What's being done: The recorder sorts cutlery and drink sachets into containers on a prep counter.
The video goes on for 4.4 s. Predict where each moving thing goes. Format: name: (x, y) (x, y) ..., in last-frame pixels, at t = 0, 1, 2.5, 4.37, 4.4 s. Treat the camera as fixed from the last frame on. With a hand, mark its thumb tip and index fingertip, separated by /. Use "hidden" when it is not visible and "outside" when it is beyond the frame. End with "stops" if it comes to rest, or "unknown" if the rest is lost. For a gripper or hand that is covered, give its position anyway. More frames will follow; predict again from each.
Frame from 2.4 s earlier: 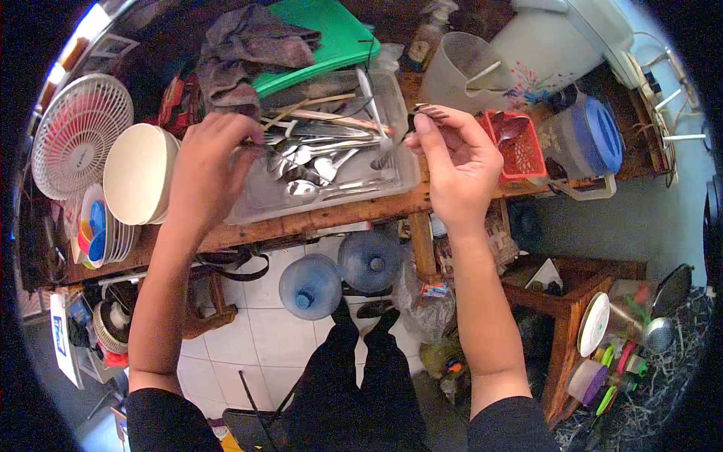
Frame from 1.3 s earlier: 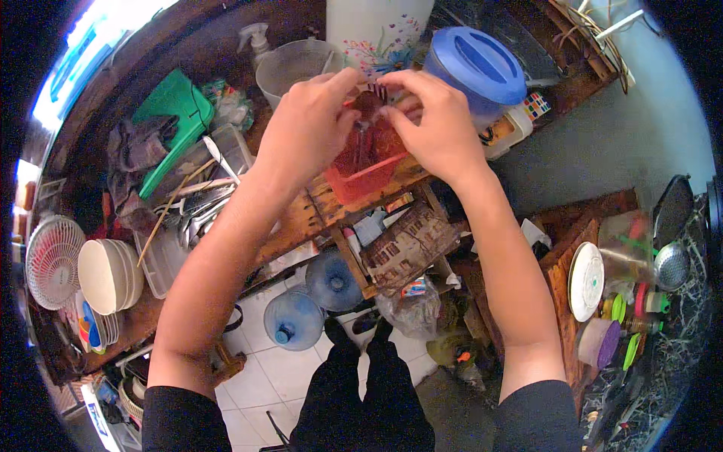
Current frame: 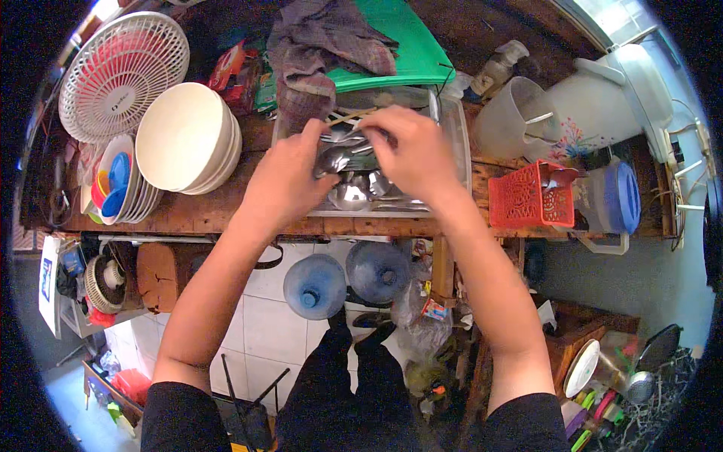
metal spoon: (333, 160) (594, 151) hidden hidden hidden
metal spoon: (352, 137) (623, 188) hidden hidden hidden
left hand: (329, 167)/(329, 143) (581, 103)/(602, 99) (330, 176)/(338, 154) (347, 167)/(348, 144) (340, 166)/(338, 142)
right hand: (371, 134)/(367, 124) (631, 191)/(635, 182) (374, 163)/(374, 155) (457, 204)/(460, 187) (440, 198)/(441, 182)

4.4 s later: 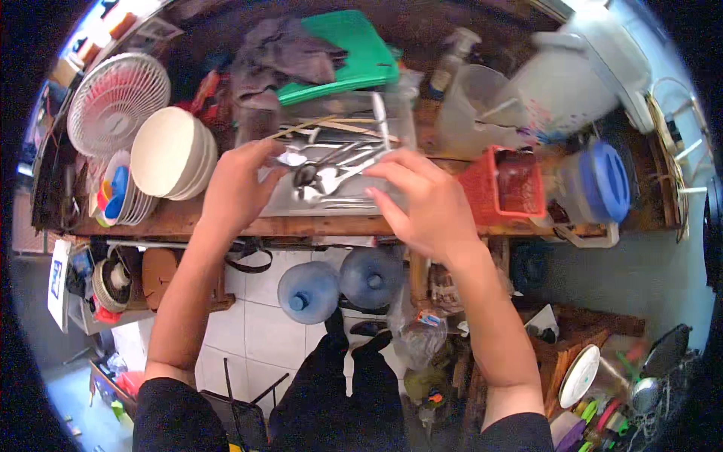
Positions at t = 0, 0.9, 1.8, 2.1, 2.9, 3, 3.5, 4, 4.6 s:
metal fork: (294, 158) (279, 135) (558, 169) hidden hidden hidden hidden hidden hidden
metal spoon: (314, 172) (319, 143) (551, 178) (533, 167) hidden hidden hidden hidden hidden
metal spoon: hidden hidden hidden hidden (317, 175) (309, 168) (303, 133) (540, 139) (543, 170)
metal fork: hidden hidden hidden hidden (332, 183) (330, 172) (394, 133) (579, 176) hidden
left hand: (290, 170)/(288, 149) (257, 133)/(263, 124) (542, 154)/(554, 150) (506, 163)/(509, 147) (316, 181)/(313, 173) (309, 173)/(308, 167) (295, 138)/(289, 115) (526, 115)/(531, 103) (374, 128)/(378, 116)
right hand: (376, 193)/(377, 177) (334, 153)/(334, 139) (546, 186)/(557, 176) (547, 197)/(561, 179) (351, 178)/(345, 167) (351, 173)/(346, 164) (398, 132)/(404, 125) (580, 173)/(584, 167) (515, 215)/(536, 198)

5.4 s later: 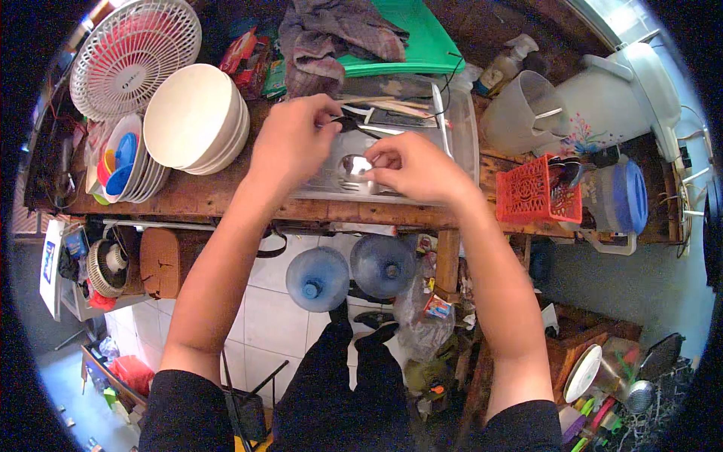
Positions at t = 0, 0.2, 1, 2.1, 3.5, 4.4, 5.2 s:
round metal soup spoon: (361, 172) (381, 146) (626, 186) (591, 178) stops
metal spoon: (348, 122) (345, 116) (620, 177) hidden hidden hidden hidden
metal fork: (384, 130) (384, 130) (384, 130) (384, 130) (387, 139) (573, 176) hidden
metal fork: hidden (376, 186) (376, 186) (376, 186) (484, 187) (592, 204) hidden
metal fork: hidden hidden hidden hidden (415, 193) hidden (374, 177)
left hand: (334, 129)/(330, 112) (325, 118)/(325, 105) (615, 137)/(626, 140) (335, 146)/(339, 126) (368, 130)/(374, 108) (584, 186)/(589, 172) (351, 172)/(350, 158)
right hand: (367, 181)/(372, 169) (389, 160)/(393, 153) (632, 198)/(637, 194) (414, 161)/(418, 147) (497, 185)/(516, 156) (588, 207)/(609, 181) (381, 183)/(385, 163)

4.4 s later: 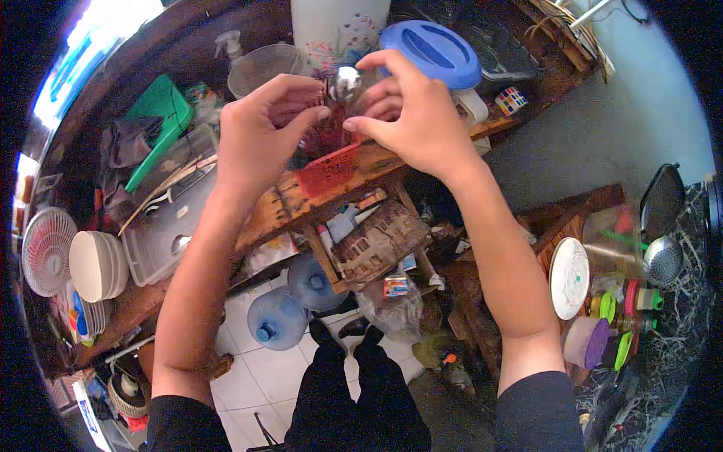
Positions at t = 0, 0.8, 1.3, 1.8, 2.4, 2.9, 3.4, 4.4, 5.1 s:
bunch of wooden chopsticks: (167, 186) (167, 186) (167, 186) (167, 186) (167, 186) (167, 186) (167, 186) (177, 187) (191, 183)
metal spoon: (183, 243) (189, 234) (184, 212) (180, 201) (165, 166) (338, 34) (340, 94) hidden hidden
metal fork: hidden (182, 241) (176, 220) (170, 220) (119, 227) (151, 134) (290, 113) hidden hidden
left hand: (322, 110)/(318, 91) (183, 242)/(180, 231) (166, 216)/(160, 202) (169, 214)/(164, 201) (117, 216)/(106, 201) (146, 121)/(129, 87) (312, 129)/(306, 97) (173, 211)/(164, 201) (170, 203)/(170, 190)
right hand: (350, 123)/(362, 73) (199, 238)/(198, 220) (204, 221)/(204, 209) (186, 214)/(194, 208) (171, 176)/(175, 164) (330, 58)/(349, 45) (353, 115)/(373, 78) (198, 179)/(194, 165) (183, 167)/(185, 158)

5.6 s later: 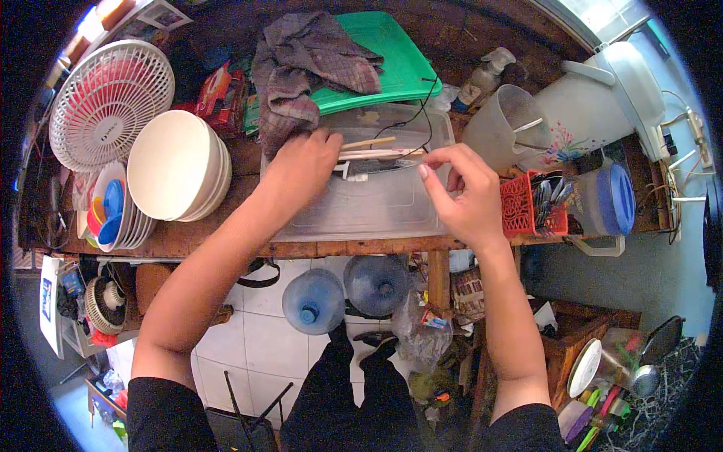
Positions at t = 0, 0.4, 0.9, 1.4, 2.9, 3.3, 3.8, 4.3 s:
bunch of wooden chopsticks: (371, 149) (372, 138) (367, 169) (368, 170) (432, 128) (574, 162) (632, 212) (601, 196)
black and white handled knife: (356, 169) (356, 169) (356, 169) (356, 169) (371, 176) (368, 172) (564, 232) (577, 217)
left hand: (323, 157)/(327, 149) (317, 164)/(329, 143) (313, 181)/(322, 165) (314, 182)/(323, 166) (339, 200)/(333, 174) (328, 191)/(315, 181) (543, 228)/(534, 208) (565, 207)/(582, 190)
right hand: (427, 169)/(432, 165) (429, 170)/(433, 164) (428, 105)/(446, 115) (483, 37)/(504, 29) (439, 171)/(444, 175) (546, 201)/(528, 212) (616, 199)/(602, 188) (566, 201)/(562, 182)

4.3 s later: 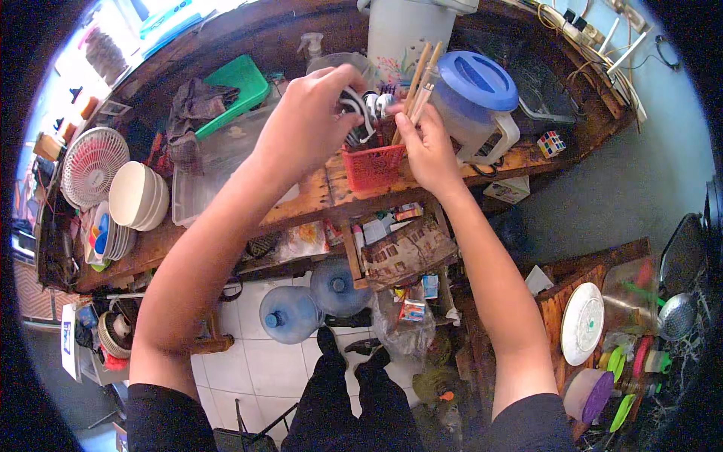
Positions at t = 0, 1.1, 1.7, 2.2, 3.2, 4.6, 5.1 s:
green plastic lid: (228, 94) (228, 94) (229, 93) (196, 127) (330, 314) outside outside
grey-brown checked cloth: (194, 113) (194, 113) (200, 108) (162, 133) (284, 353) outside outside
red cutlery basket: (375, 158) (379, 139) stops
bunch of wooden chopsticks: (420, 85) (421, 105) stops
black and white handled knife: (356, 113) (387, 97) stops
left hand: (353, 114)/(357, 88) (272, 214)/(265, 192) (210, 133)/(198, 122) (167, 177)/(154, 178) (276, 335)/(279, 325) (352, 376)/(367, 351) (584, 400)/(578, 371)
right hand: (399, 116)/(396, 103) (356, 160)/(425, 133) (286, 210)/(293, 160) (284, 197)/(293, 176) (426, 329)/(407, 301) outside/(452, 428) outside/(564, 445)

